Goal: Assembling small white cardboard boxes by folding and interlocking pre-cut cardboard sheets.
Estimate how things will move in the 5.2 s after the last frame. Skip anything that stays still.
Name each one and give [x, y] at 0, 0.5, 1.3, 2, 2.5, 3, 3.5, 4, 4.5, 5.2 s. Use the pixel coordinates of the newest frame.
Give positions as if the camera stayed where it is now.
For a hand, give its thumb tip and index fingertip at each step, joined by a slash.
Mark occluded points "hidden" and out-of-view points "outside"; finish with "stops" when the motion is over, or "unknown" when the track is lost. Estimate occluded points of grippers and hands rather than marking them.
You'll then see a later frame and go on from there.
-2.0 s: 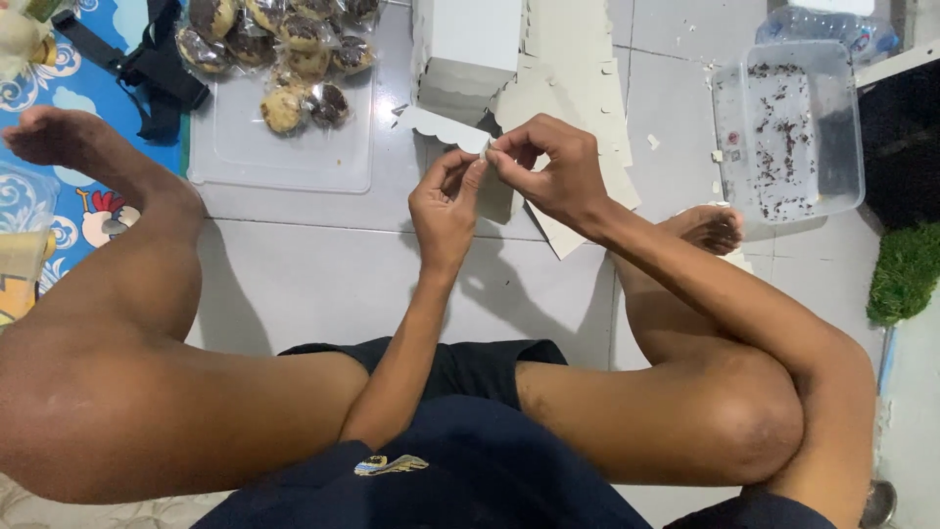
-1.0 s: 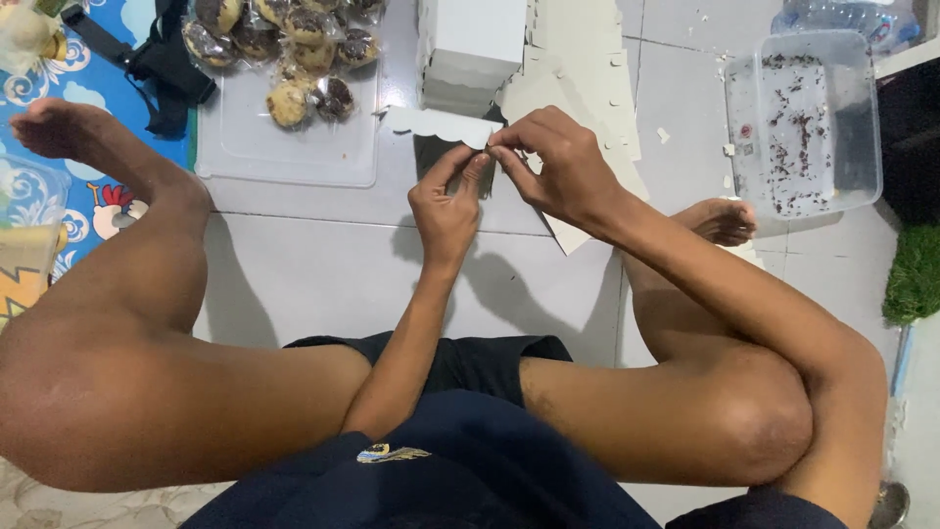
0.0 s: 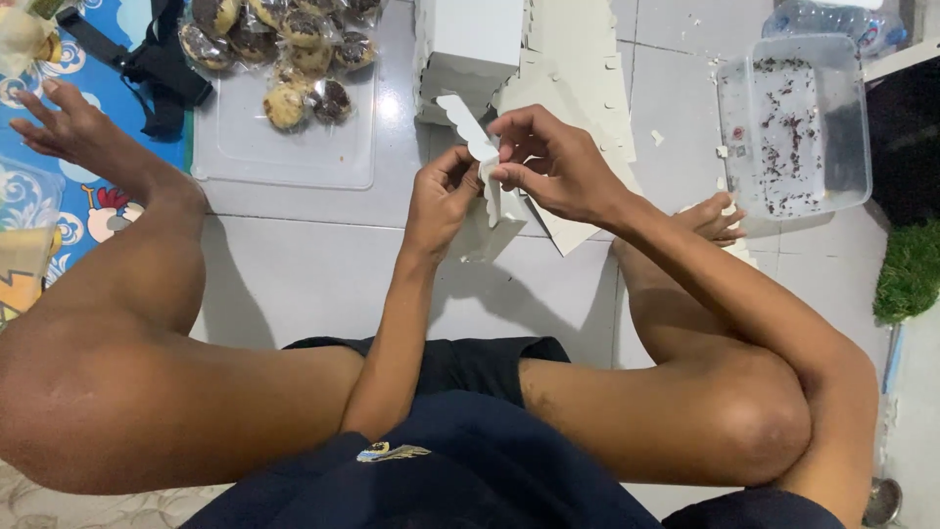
white scalloped cardboard box: [485, 179] [497, 182] [457, 133] [472, 175] [477, 179] [426, 133] [414, 147] [416, 162] [440, 135] [416, 136]
left hand: [487, 159]/[493, 162] [506, 169]/[491, 144] [450, 139]/[481, 143] [481, 170]/[490, 173] [506, 189]/[506, 208] [483, 152]/[495, 175] [477, 147]/[493, 169] [499, 165]/[496, 158] [496, 161]/[495, 153] [494, 154]/[497, 150]
right hand: [493, 172]/[491, 129] [505, 151]/[500, 108] [495, 163]/[508, 91] [486, 173]/[503, 177] [514, 167]/[522, 170] [500, 155]/[502, 161] [497, 149]/[501, 156] [502, 143]/[504, 150] [497, 143]/[501, 151] [493, 147]/[498, 156]

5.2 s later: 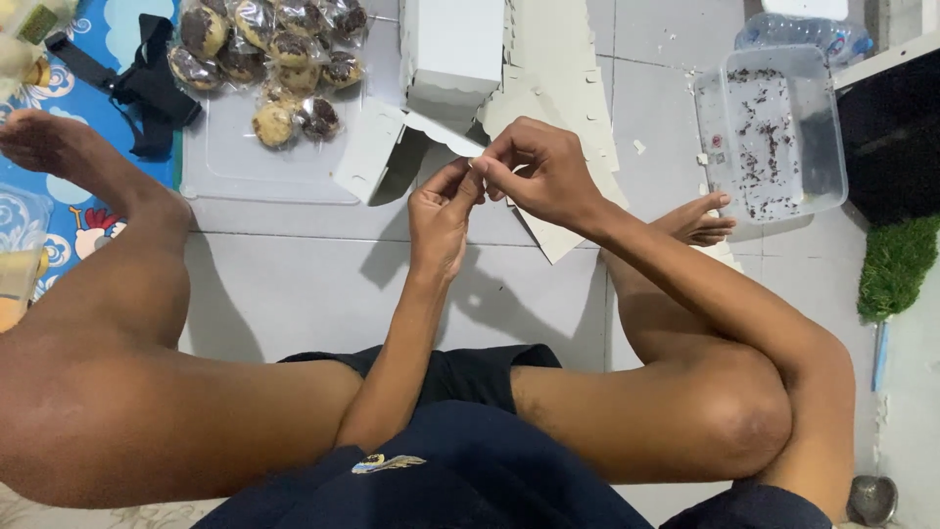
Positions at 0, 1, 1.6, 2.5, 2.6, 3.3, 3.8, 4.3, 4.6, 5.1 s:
white scalloped cardboard box: [404, 150] [378, 158] [439, 160] [493, 165] [493, 167] [484, 162] [477, 131] [470, 121] [475, 102] [458, 113]
left hand: [480, 165]/[483, 162] [484, 171]/[476, 165] [447, 162]/[446, 166] [432, 169]/[451, 155] [429, 169]/[444, 148] [435, 156]/[428, 143] [433, 146]/[436, 167] [440, 149]/[449, 155] [472, 165]/[439, 133] [427, 150]/[410, 144]
right hand: [478, 159]/[483, 167] [481, 159]/[463, 148] [471, 223]/[460, 155] [488, 181]/[495, 135] [491, 179]/[495, 136] [527, 138]/[494, 132] [557, 100]/[501, 93] [523, 125]/[517, 121] [535, 114]/[514, 131] [498, 142]/[476, 151]

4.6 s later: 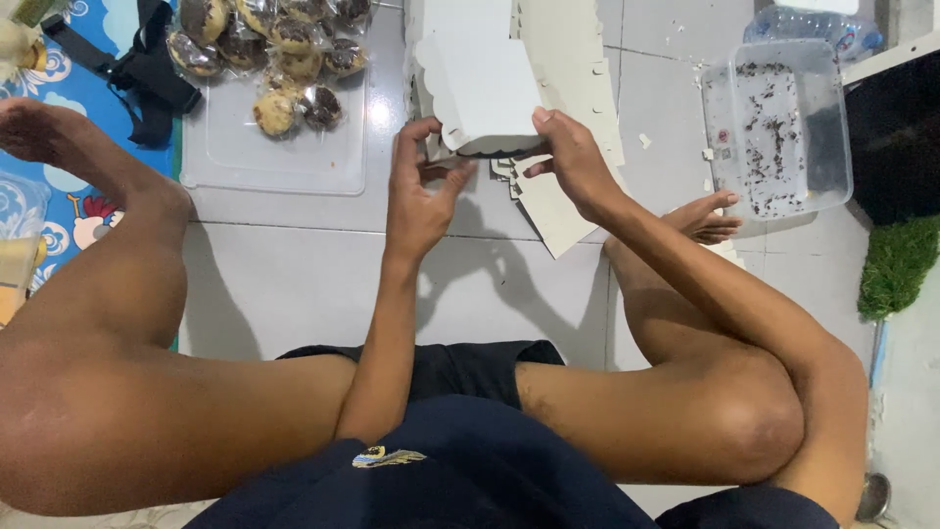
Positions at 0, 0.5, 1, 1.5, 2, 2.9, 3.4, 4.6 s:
white scalloped cardboard box: [479, 96] [461, 107] [463, 96] [449, 114] [455, 112] [444, 107] [440, 103] [408, 152]
left hand: [474, 161]/[441, 127] [429, 145]/[411, 138] [415, 147]/[414, 126] [387, 136]/[345, 111] [398, 135]/[398, 100] [390, 143]/[374, 103] [396, 142]/[376, 107] [343, 151]/[335, 110]
right hand: [540, 109]/[518, 126] [502, 137]/[478, 146] [508, 125]/[490, 150] [493, 144]/[495, 176] [486, 165]/[489, 167] [500, 143]/[506, 143] [467, 189]/[494, 92] [444, 176]/[439, 130]

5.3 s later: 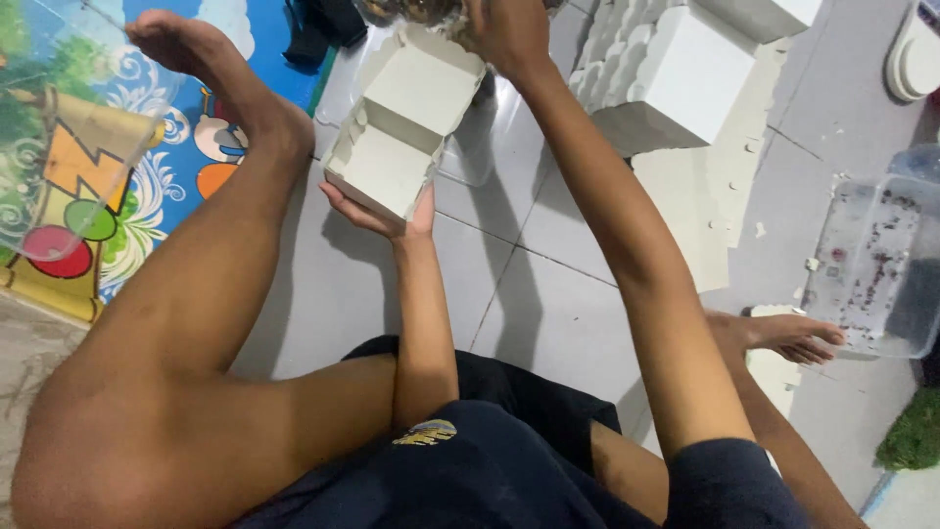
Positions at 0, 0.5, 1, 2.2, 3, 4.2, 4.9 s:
white scalloped cardboard box: [402, 129] [377, 145] [414, 138] [643, 216] [620, 216] [687, 142] [702, 68]
plastic-wrapped chocolate cookie: hidden outside [431, 107] hidden hidden hidden hidden
left hand: [233, 114]/[187, 58] [208, 94]/[134, 37] [357, 162]/[368, 113] [565, 210]/[603, 167] [584, 204]/[618, 162] [596, 199]/[585, 148] [580, 186]/[572, 152]

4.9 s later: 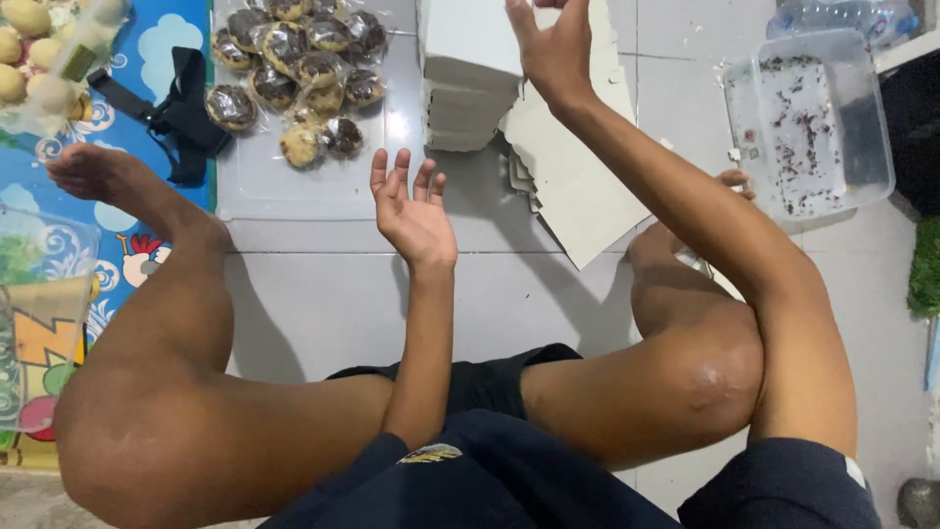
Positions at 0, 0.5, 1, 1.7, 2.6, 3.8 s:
white scalloped cardboard box: [473, 37] [467, 75] stops
pre-cut white cardboard box blank: [576, 169] [576, 169] [564, 182] [558, 228] [475, 249] [458, 245]
left hand: [393, 178]/[384, 153] [435, 172]/[436, 163] [453, 174]/[454, 164] [497, 268]/[483, 266] [438, 287]/[387, 289] [444, 312]/[431, 273]
right hand: outside [587, 177]/[611, 144] [612, 211]/[624, 188] [620, 220]/[627, 231] [521, 275]/[525, 261] [495, 293]/[507, 242]

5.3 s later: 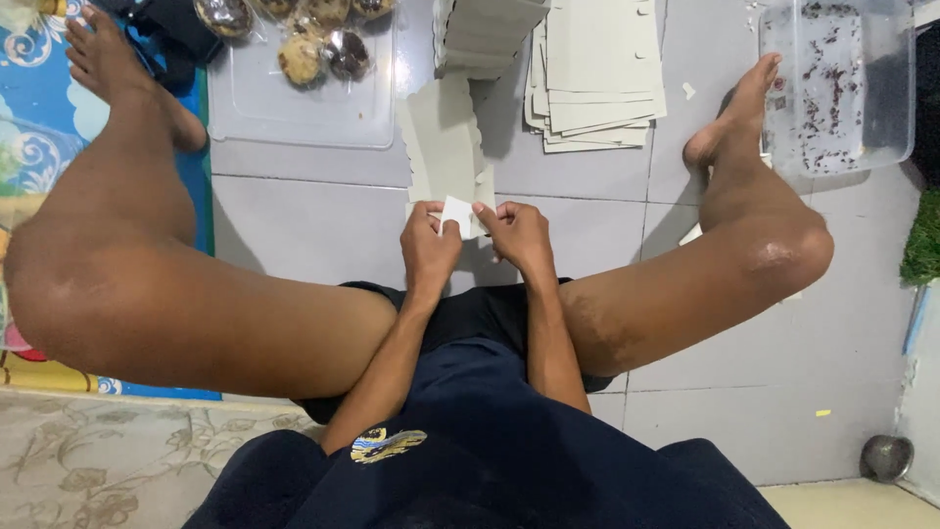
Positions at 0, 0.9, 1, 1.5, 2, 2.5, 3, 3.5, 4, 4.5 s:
pre-cut white cardboard box blank: [448, 162] [450, 145] [450, 146] [447, 143] [451, 145] [461, 146] [429, 205] [469, 198] [439, 197] [446, 202]
left hand: [446, 227]/[443, 211] [472, 217]/[465, 199] [475, 218]/[468, 199] [486, 215]/[478, 190] [482, 213]/[472, 190] [471, 212]/[476, 191] [491, 228]/[492, 212] [494, 248]/[513, 236] [421, 203]/[424, 191] [479, 211]/[475, 203]
right hand: [480, 210]/[489, 230] [487, 203]/[489, 221] [489, 201]/[492, 220] [487, 196]/[493, 214] [487, 196]/[489, 207] [472, 212]/[481, 214] [482, 208]/[487, 181] [584, 184]/[551, 169] [476, 216]/[484, 205] [496, 202]/[496, 200]

